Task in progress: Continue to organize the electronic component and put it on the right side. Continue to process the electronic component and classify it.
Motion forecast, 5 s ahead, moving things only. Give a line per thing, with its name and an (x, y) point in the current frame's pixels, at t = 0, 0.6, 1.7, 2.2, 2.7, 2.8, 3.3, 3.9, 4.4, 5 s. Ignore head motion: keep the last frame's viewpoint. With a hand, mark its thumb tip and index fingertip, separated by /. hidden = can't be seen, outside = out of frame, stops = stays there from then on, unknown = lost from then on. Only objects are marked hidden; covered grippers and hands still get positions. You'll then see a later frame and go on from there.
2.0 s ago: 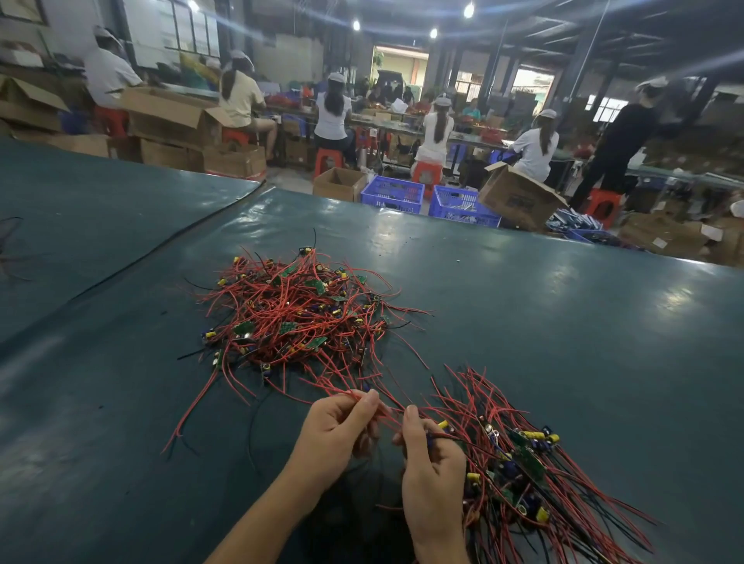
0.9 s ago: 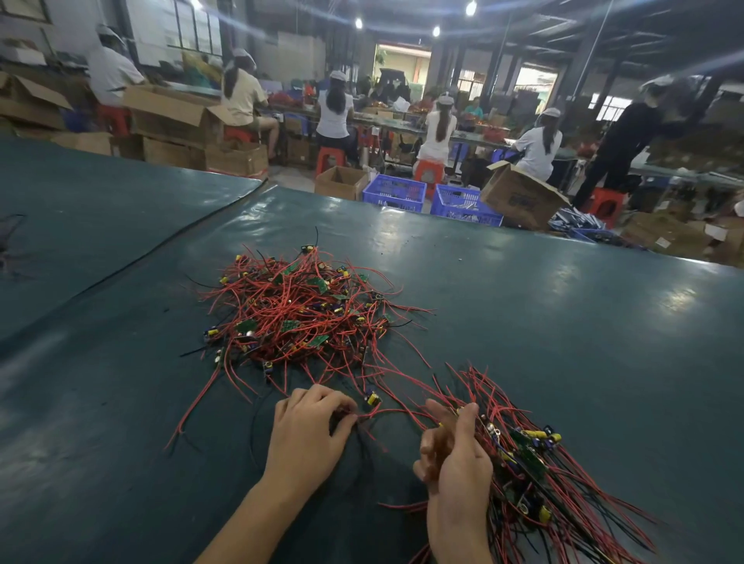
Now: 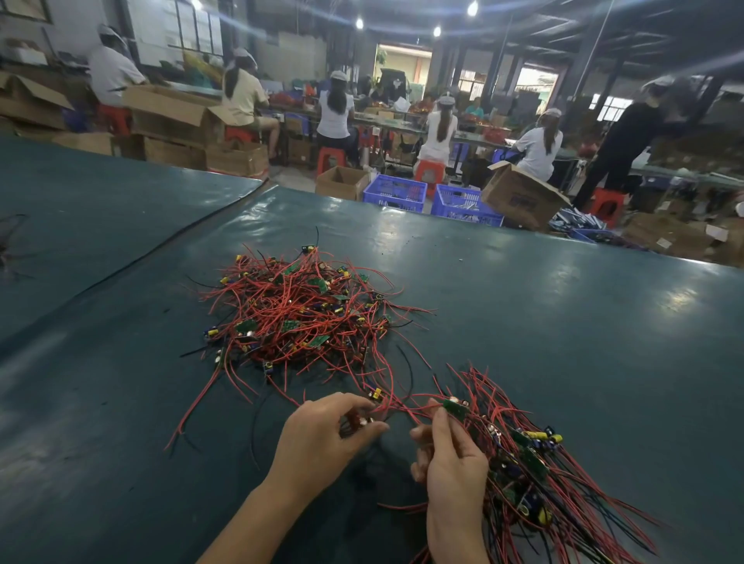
small green circuit board with red and black wires: (362, 421) hidden (431, 408) (433, 409) (398, 423) (398, 421) (392, 419) (390, 412) (360, 424) (349, 417)
wired green circuit board: (456, 408) (447, 426) stops
left hand: (390, 423)/(376, 406) (382, 416)/(388, 409) (363, 384)/(361, 373) (360, 404)/(384, 371) (405, 427)/(407, 401) (409, 420)/(407, 407) (392, 403)/(408, 407) (385, 406)/(398, 404) (404, 414)/(404, 430) (397, 407)/(395, 428)
right hand: (435, 408)/(416, 412) (380, 417)/(361, 420) (440, 405)/(417, 394) (440, 403)/(421, 405) (405, 408)/(390, 428) (401, 410)/(387, 424) (407, 411)/(392, 419) (425, 407)/(411, 422) (407, 409)/(391, 407) (433, 404)/(418, 403)

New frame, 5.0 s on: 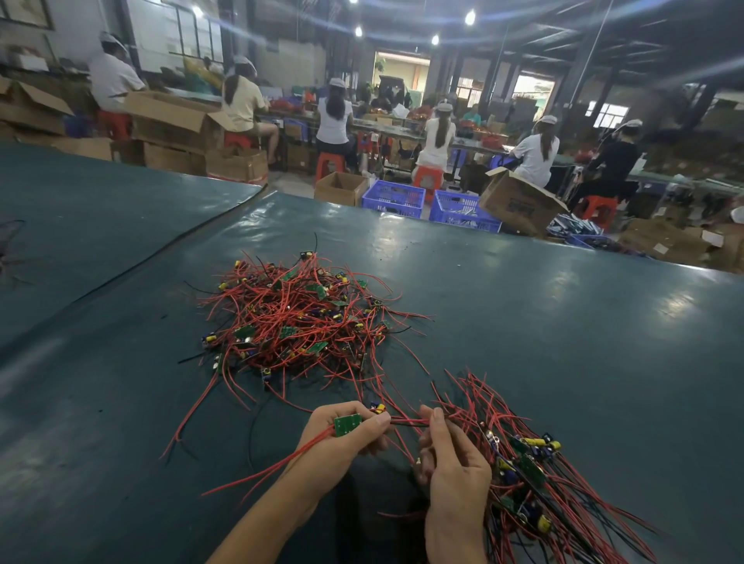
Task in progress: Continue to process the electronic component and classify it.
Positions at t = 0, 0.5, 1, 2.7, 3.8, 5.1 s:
small green circuit board with red and black wires: (346, 424) (350, 428) (348, 425) hidden hidden (393, 420)
left hand: (395, 415)/(393, 435) (396, 420)/(397, 438) (383, 404)/(394, 442) unknown

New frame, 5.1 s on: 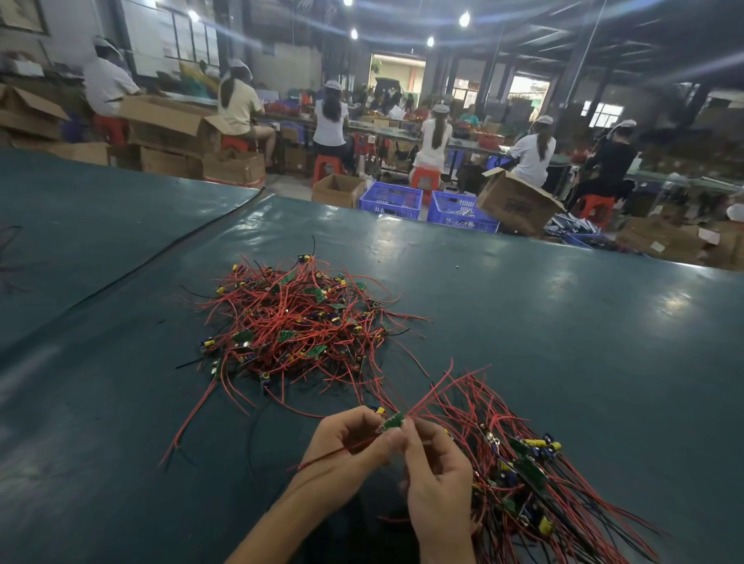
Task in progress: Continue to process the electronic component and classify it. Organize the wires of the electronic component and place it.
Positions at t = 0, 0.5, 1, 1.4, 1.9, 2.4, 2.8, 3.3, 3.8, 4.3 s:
small green circuit board with red and black wires: (393, 423) (485, 424) (486, 437) (461, 444) stops
wired circuit board with yellow capacitor: (379, 412) (379, 412) (372, 426) (365, 446) (367, 447) hidden hidden hidden (321, 424) (316, 422)
left hand: (408, 430)/(399, 439) (384, 451)/(387, 408) (379, 436)/(372, 431) (356, 400)/(364, 403) (362, 399)/(373, 401) (387, 446)/(410, 458) (379, 438)/(367, 438) (370, 440)/(371, 432) (341, 415)/(345, 389) (330, 415)/(333, 400)
right hand: (403, 424)/(392, 430) (503, 421)/(469, 416) (468, 426)/(470, 414) (375, 446)/(374, 439) (388, 430)/(380, 426) (416, 420)/(391, 424) (419, 432)/(416, 467) (374, 450)/(374, 433) (390, 440)/(386, 453) (396, 460)/(380, 429)

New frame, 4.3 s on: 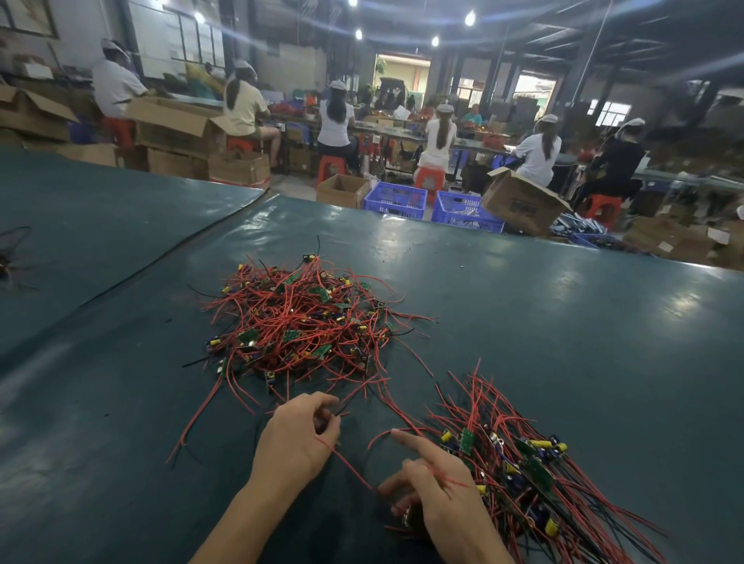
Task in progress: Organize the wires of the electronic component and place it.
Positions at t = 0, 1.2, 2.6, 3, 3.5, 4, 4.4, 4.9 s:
wired circuit board with yellow capacitor: (321, 421) hidden (370, 453) (392, 429) (395, 438) (391, 437) (390, 435) (351, 387)
left hand: (335, 414)/(337, 400) (390, 424)/(378, 412) (376, 408)/(384, 420) (366, 394)/(379, 414) (408, 441)/(408, 436) (400, 434)/(391, 430) (397, 437)/(395, 431) (350, 384)/(373, 381)
right hand: (400, 459)/(385, 429) (395, 442)/(390, 437) (372, 440)/(370, 438) (411, 420)/(395, 420) (407, 421)/(390, 429) (470, 411)/(446, 410) (454, 415)/(438, 408) (476, 421)/(413, 414)

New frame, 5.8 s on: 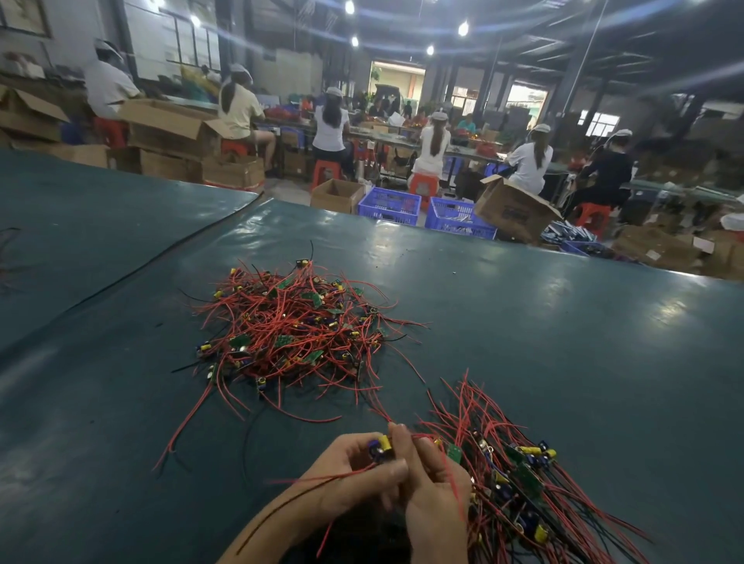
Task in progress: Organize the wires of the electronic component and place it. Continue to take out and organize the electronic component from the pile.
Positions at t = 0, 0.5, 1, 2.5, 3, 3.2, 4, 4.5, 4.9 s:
wired circuit board with yellow capacitor: (381, 448) (376, 437) (390, 447) (448, 438) (450, 451) stops
wired circuit board with yellow capacitor: (260, 383) (260, 383) (260, 383) (260, 383) (260, 383) (260, 383) (273, 391) (316, 392) (323, 396)
left hand: (415, 454)/(412, 471) (386, 426)/(373, 473) (406, 446)/(394, 485) (367, 407)/(367, 404) (318, 410)/(289, 371) (301, 404)/(279, 375) (277, 398)/(285, 370) (311, 403)/(317, 379) (323, 394)/(326, 387)
right hand: (392, 434)/(386, 473) (453, 420)/(437, 415) (434, 422)/(419, 420) (458, 417)/(423, 444) (492, 431)/(446, 416) (488, 429)/(441, 417) (484, 427)/(429, 422) stops

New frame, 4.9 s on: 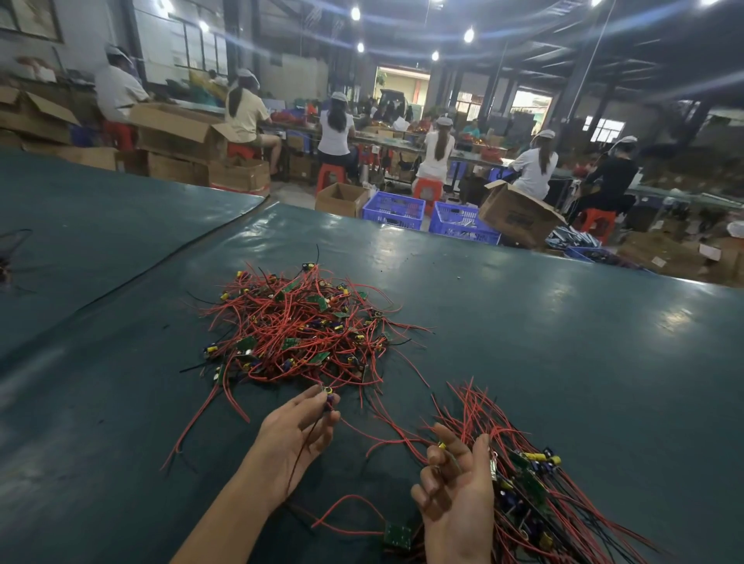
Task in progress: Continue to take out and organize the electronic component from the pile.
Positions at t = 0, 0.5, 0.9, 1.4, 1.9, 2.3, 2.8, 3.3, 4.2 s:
wired circuit board with yellow capacitor: (329, 399) (355, 429) (348, 392) (400, 448) (406, 449) (428, 438) (436, 431) (391, 438) (394, 445)
left hand: (328, 397)/(332, 390) (361, 427)/(380, 406) (346, 400)/(362, 373) (402, 461)/(404, 398) (401, 457)/(397, 417) (377, 423)/(368, 437) (329, 404)/(369, 409) (388, 424)/(412, 431) (390, 448)/(410, 436)
right hand: (485, 432)/(431, 428) (457, 424)/(421, 425) (401, 436)/(391, 430) (412, 434)/(382, 435) (417, 434)/(406, 437) (440, 429)/(431, 425) (450, 431)/(446, 426) (404, 435)/(398, 428) (406, 435)/(397, 446)

